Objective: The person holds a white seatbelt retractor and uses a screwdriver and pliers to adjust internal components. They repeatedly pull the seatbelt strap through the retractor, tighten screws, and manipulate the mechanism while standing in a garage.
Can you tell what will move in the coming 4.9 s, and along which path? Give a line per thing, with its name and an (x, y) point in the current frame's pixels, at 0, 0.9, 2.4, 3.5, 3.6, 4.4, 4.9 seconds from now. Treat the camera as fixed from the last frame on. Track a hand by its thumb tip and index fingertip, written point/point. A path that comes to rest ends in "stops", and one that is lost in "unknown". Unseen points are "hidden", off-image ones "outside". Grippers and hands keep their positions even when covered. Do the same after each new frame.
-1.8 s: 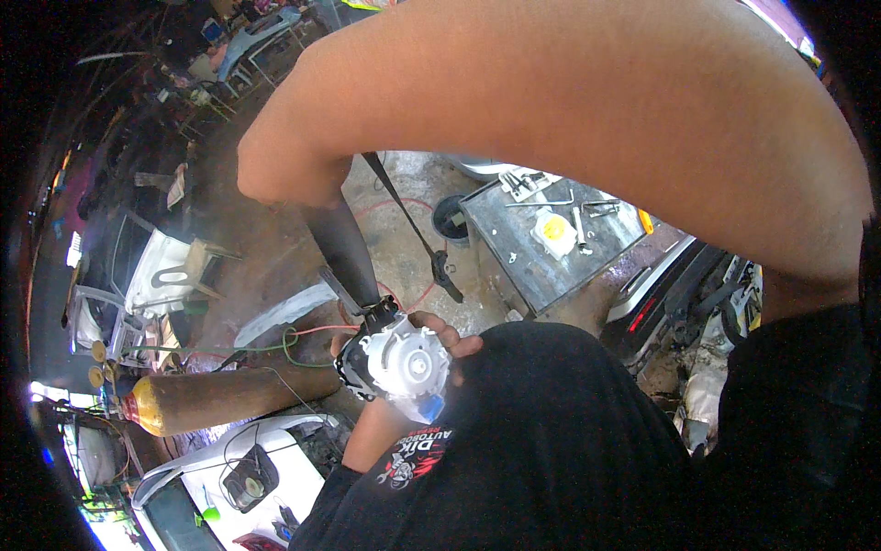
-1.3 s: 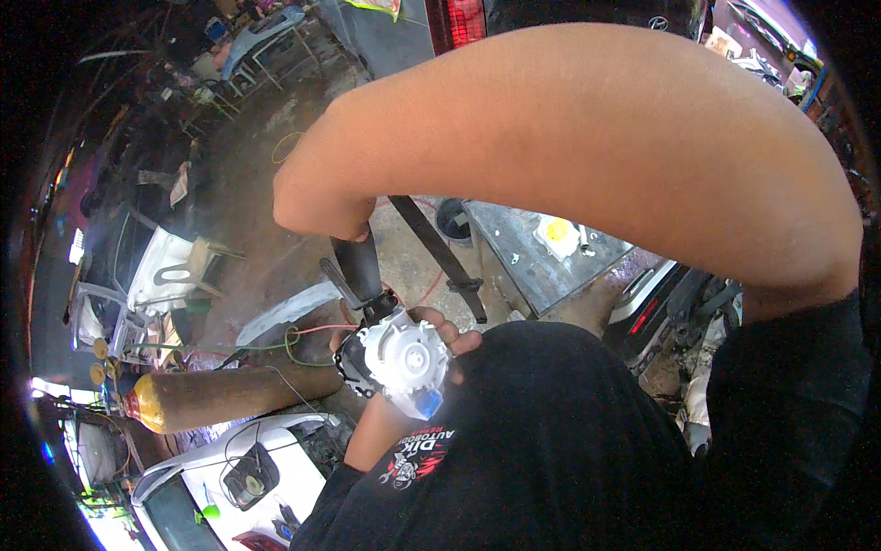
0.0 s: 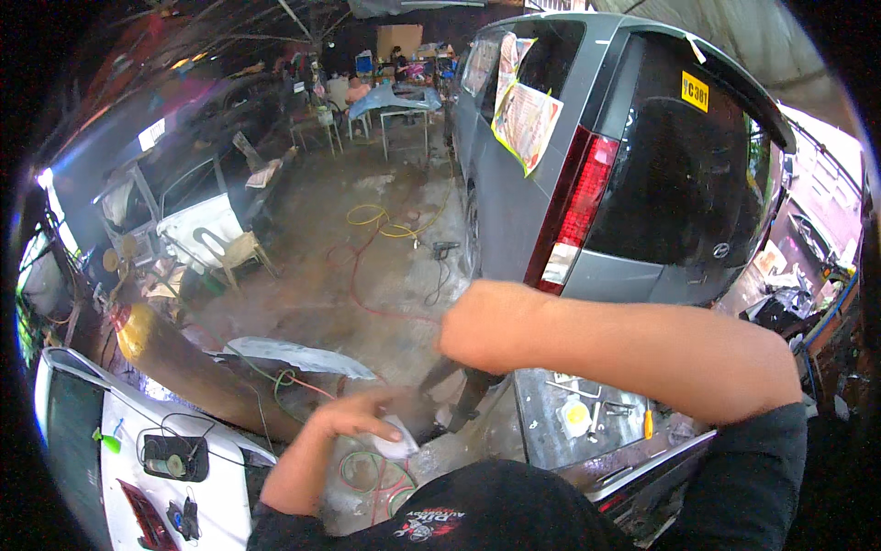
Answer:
seatbelt retractor with white cover and dark strap: (406, 424) (415, 438) (466, 476) (479, 465) (477, 464) (469, 362) (487, 389)
left hand: (402, 440)/(414, 389) (365, 430)/(448, 411) (450, 509)/(507, 465) (462, 494)/(513, 455) (460, 494)/(510, 457) (474, 425)/(434, 323) (502, 439)/(482, 344)
right hand: (483, 347)/(471, 339) (493, 199)/(436, 183) (504, 465)/(499, 450) (518, 447)/(514, 434) (509, 449)/(503, 435) (509, 326)/(516, 339) (527, 365)/(526, 357)

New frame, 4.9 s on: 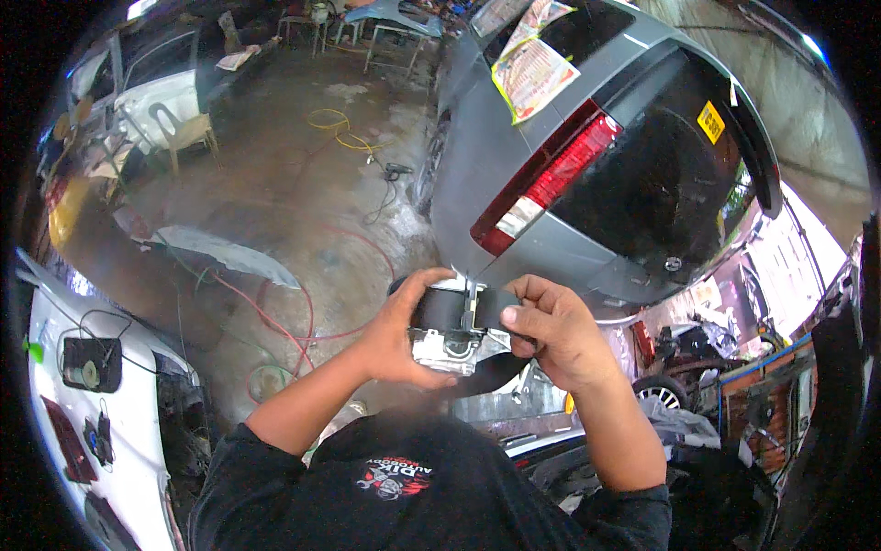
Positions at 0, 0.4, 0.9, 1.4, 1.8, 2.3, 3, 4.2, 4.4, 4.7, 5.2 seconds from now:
seatbelt retractor with white cover and dark strap: (446, 324) (457, 366) (475, 418) (488, 437) (482, 438) (474, 442) (470, 445) (466, 435) (468, 434) (465, 431) (463, 426)
left hand: (448, 382)/(444, 273) (441, 412)/(469, 320) (473, 429)/(490, 387) (489, 452)/(510, 415) (469, 448)/(503, 415) (463, 456)/(498, 424) (444, 468)/(498, 423) (438, 463)/(482, 401) (442, 462)/(484, 401) (449, 458)/(480, 398) (446, 455)/(477, 394)
right hand: (502, 307)/(498, 298) (525, 345)/(528, 324) (524, 441)/(533, 409) (519, 459)/(535, 430) (515, 463)/(530, 432) (504, 465)/(525, 423) (518, 473)/(539, 426) (510, 453)/(527, 413) (514, 453)/(530, 414) (514, 454)/(528, 415) (507, 451)/(519, 420)

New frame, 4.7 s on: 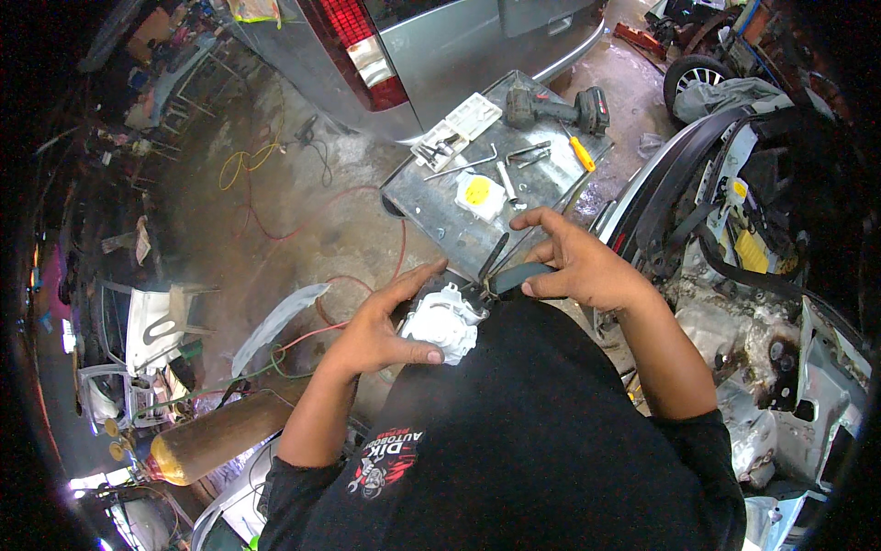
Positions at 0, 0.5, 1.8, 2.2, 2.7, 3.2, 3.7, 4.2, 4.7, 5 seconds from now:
seatbelt retractor with white cover and dark strap: (445, 318) (446, 310) (457, 298) (466, 298) (469, 305) (459, 303) (426, 331) (411, 288) (446, 270) (459, 258)
yellow-handled screwdriver: (580, 149) (580, 149) (580, 149) (580, 149) (580, 149) (580, 149) (580, 149) (580, 149) (582, 152) (595, 159)
left hand: (440, 365)/(438, 267) (442, 360)/(436, 263) (469, 340)/(448, 263) (479, 331)/(452, 262) (480, 338)/(455, 272) (453, 327)/(444, 267) (430, 316)/(437, 297) (414, 285)/(422, 259) (451, 269)/(460, 242) (474, 256)/(476, 230)
right hand: (530, 292)/(514, 233) (525, 292)/(514, 244) (500, 306)/(521, 256) (506, 302)/(527, 253) (515, 312)/(524, 269) (516, 319)/(521, 283) (508, 333)/(498, 303) (546, 222)/(553, 198) (585, 165)/(590, 144) (597, 171)/(600, 154)

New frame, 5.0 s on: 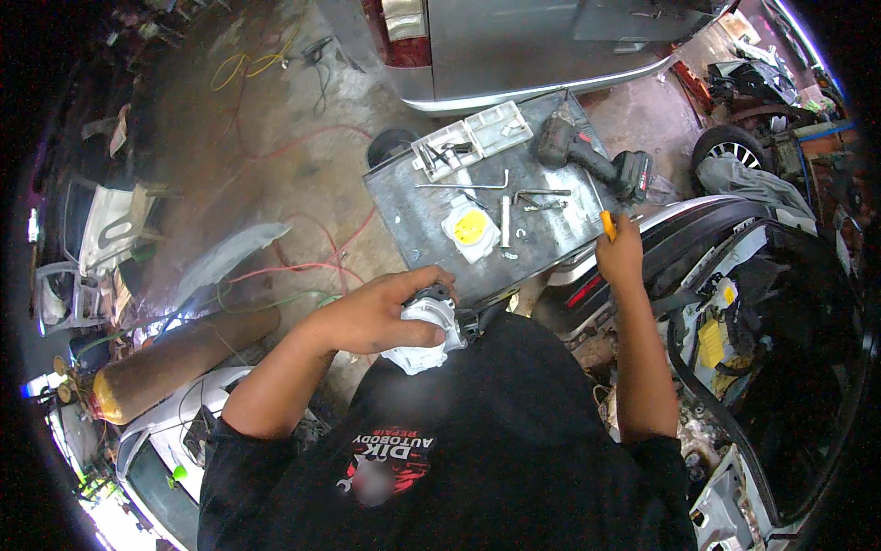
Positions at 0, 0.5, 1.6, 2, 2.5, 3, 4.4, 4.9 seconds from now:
seatbelt retractor with white cover and dark strap: (427, 331) (434, 325) (437, 325) (440, 328) (443, 325) (448, 326) (458, 324) (459, 324)
yellow-handled screwdriver: (608, 223) (567, 358) (557, 348) (556, 347) (562, 339) (559, 335) hidden (615, 332)
left hand: (443, 339)/(455, 297) (465, 331)/(471, 288) (463, 322)/(470, 280) (465, 329)/(473, 281) (462, 319)/(476, 277) (475, 323)/(484, 278) (473, 336)/(486, 291) (472, 336)/(489, 290)
right hand: (604, 234)/(615, 217) (591, 380)/(575, 337) (570, 380)/(542, 338) (573, 377)/(546, 340) (580, 377)/(548, 338) (584, 381)/(553, 336) (538, 350)/(498, 316) (531, 357)/(502, 314)

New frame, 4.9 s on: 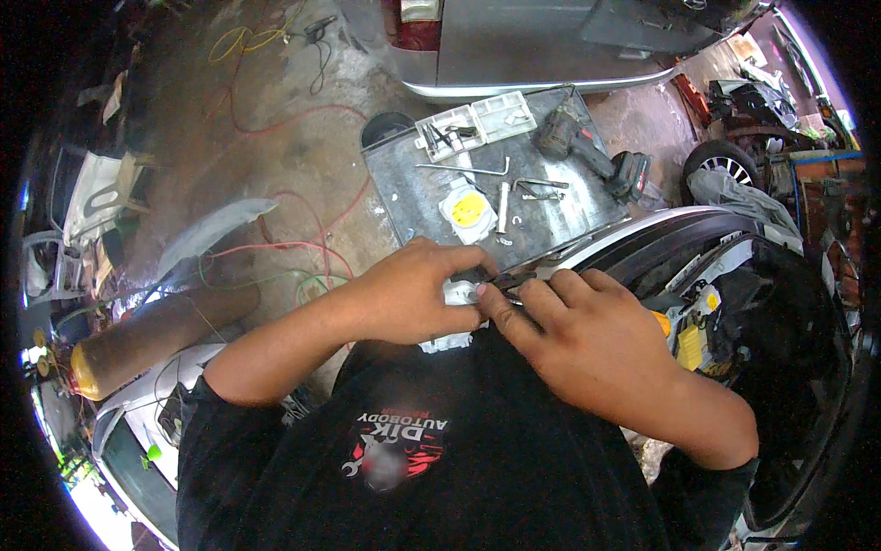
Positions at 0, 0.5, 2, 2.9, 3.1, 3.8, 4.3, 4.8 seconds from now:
yellow-handled screwdriver: (619, 315) (621, 311) (636, 294) (635, 315) (634, 342) (620, 365) (618, 356) (633, 337)
right hand: (533, 338)/(507, 292) (536, 335)/(506, 290) (549, 323)/(519, 299) (542, 343)/(531, 305) (540, 353)/(522, 311) (537, 361)/(514, 299) (534, 362)/(508, 304) (537, 354)/(520, 310)

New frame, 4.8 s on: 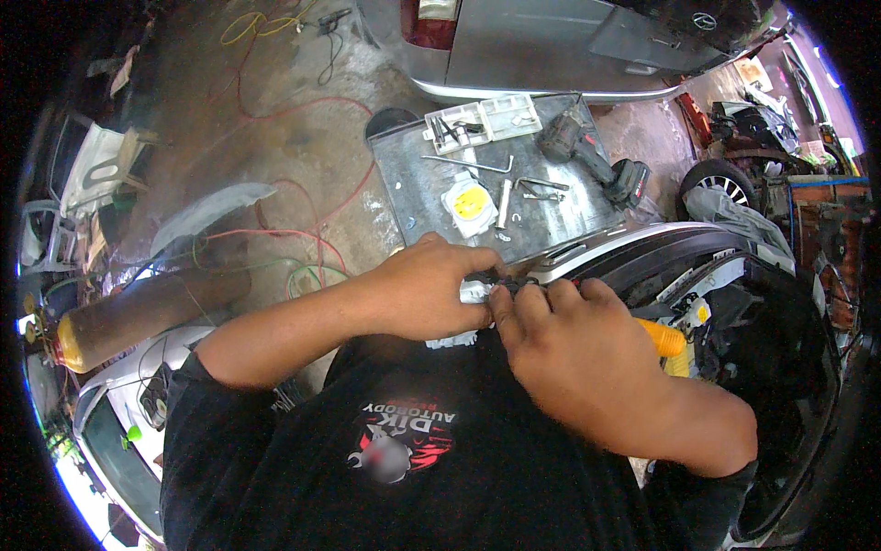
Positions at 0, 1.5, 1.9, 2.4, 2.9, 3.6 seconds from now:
yellow-handled screwdriver: (630, 328) (617, 348) (610, 353) (606, 353) (619, 351) (625, 351)
left hand: (484, 309)/(494, 274) (472, 298)/(490, 266) (478, 300)/(494, 267) (476, 291)/(492, 258) stops
right hand: (536, 340)/(521, 296) (548, 354)/(524, 305) (535, 355)/(523, 315) (528, 351)/(523, 306) (537, 349)/(524, 302) (539, 345)/(534, 320)

